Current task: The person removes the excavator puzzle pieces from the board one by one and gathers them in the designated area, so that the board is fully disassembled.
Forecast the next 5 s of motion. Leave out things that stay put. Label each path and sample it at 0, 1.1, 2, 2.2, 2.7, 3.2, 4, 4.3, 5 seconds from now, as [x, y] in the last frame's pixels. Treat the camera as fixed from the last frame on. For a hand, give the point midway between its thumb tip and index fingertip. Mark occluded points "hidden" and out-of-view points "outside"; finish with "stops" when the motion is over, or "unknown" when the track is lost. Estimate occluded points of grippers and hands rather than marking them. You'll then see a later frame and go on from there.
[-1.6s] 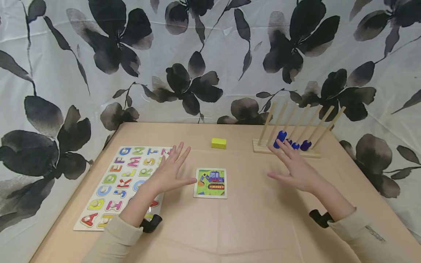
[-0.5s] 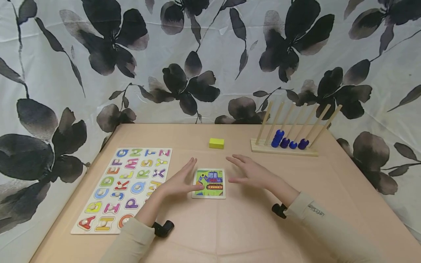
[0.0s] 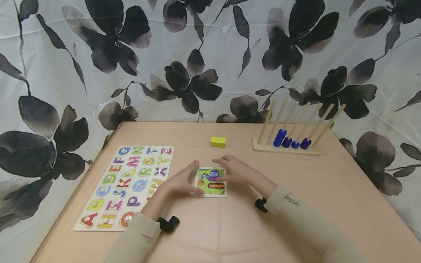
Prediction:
green jigsaw corner piece with excavator arm: [203, 173] [203, 173] [203, 173] [203, 173] [203, 171] [204, 171] [223, 170] [234, 170] [246, 171]
right hand: [212, 171] [200, 175] [201, 176] [201, 175] [201, 174] [202, 173] [221, 171] [233, 170] [248, 172]

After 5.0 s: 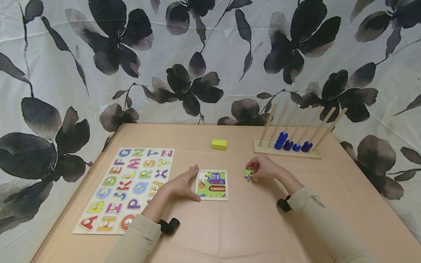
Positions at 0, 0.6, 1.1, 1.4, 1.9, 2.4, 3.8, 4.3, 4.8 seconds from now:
right hand: [249, 175] [250, 175] [246, 173] [238, 172] [222, 174] [211, 176] [208, 179] stops

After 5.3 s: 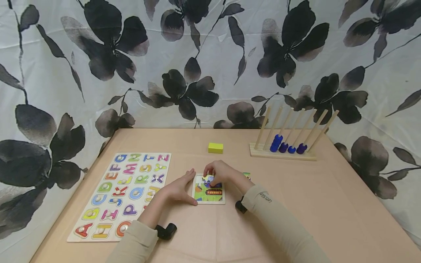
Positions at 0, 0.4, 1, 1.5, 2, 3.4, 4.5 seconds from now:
jigsaw edge piece with blue cab window: [209, 178] [213, 178] [228, 175] [249, 172] [261, 173] [260, 177] [262, 177]
right hand: [205, 182] [209, 181] [226, 176] [247, 174] [261, 175] [261, 178] [236, 168]

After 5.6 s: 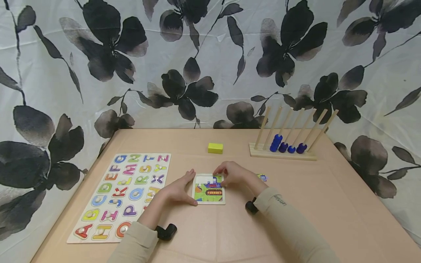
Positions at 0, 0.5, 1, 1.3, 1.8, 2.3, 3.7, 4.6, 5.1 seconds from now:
green and blue jigsaw corner piece: [219, 179] [219, 179] [218, 179] [218, 178] [220, 176] [240, 174] [276, 177] stops
right hand: [214, 181] [214, 184] [214, 183] [214, 181] [217, 178] [237, 175] [276, 180] [266, 172] [243, 169]

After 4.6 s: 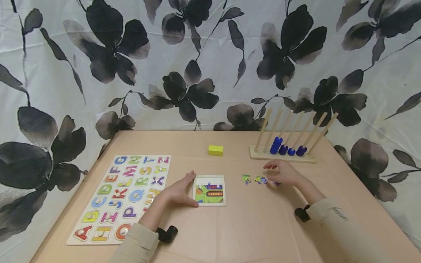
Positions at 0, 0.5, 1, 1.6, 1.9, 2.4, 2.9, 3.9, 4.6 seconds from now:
green jigsaw piece with orange bucket: [200, 190] [200, 190] [200, 190] [200, 190] [200, 190] [200, 190] [203, 186] [205, 185] [220, 185]
right hand: [266, 174] [244, 171] [225, 175] [209, 180] [204, 185] [204, 189] [203, 189] [203, 189] [218, 187]

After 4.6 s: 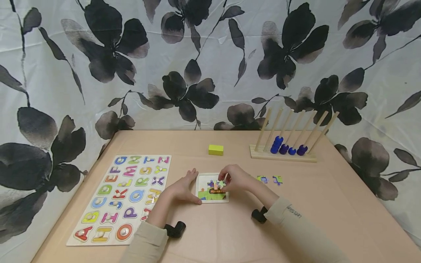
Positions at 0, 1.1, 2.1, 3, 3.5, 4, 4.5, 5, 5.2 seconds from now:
green jigsaw piece with orange bucket: [220, 185] [249, 193] [250, 192] [250, 193] hidden hidden hidden hidden hidden
right hand: [219, 187] [250, 196] [251, 195] [233, 183] [215, 186] [210, 187] stops

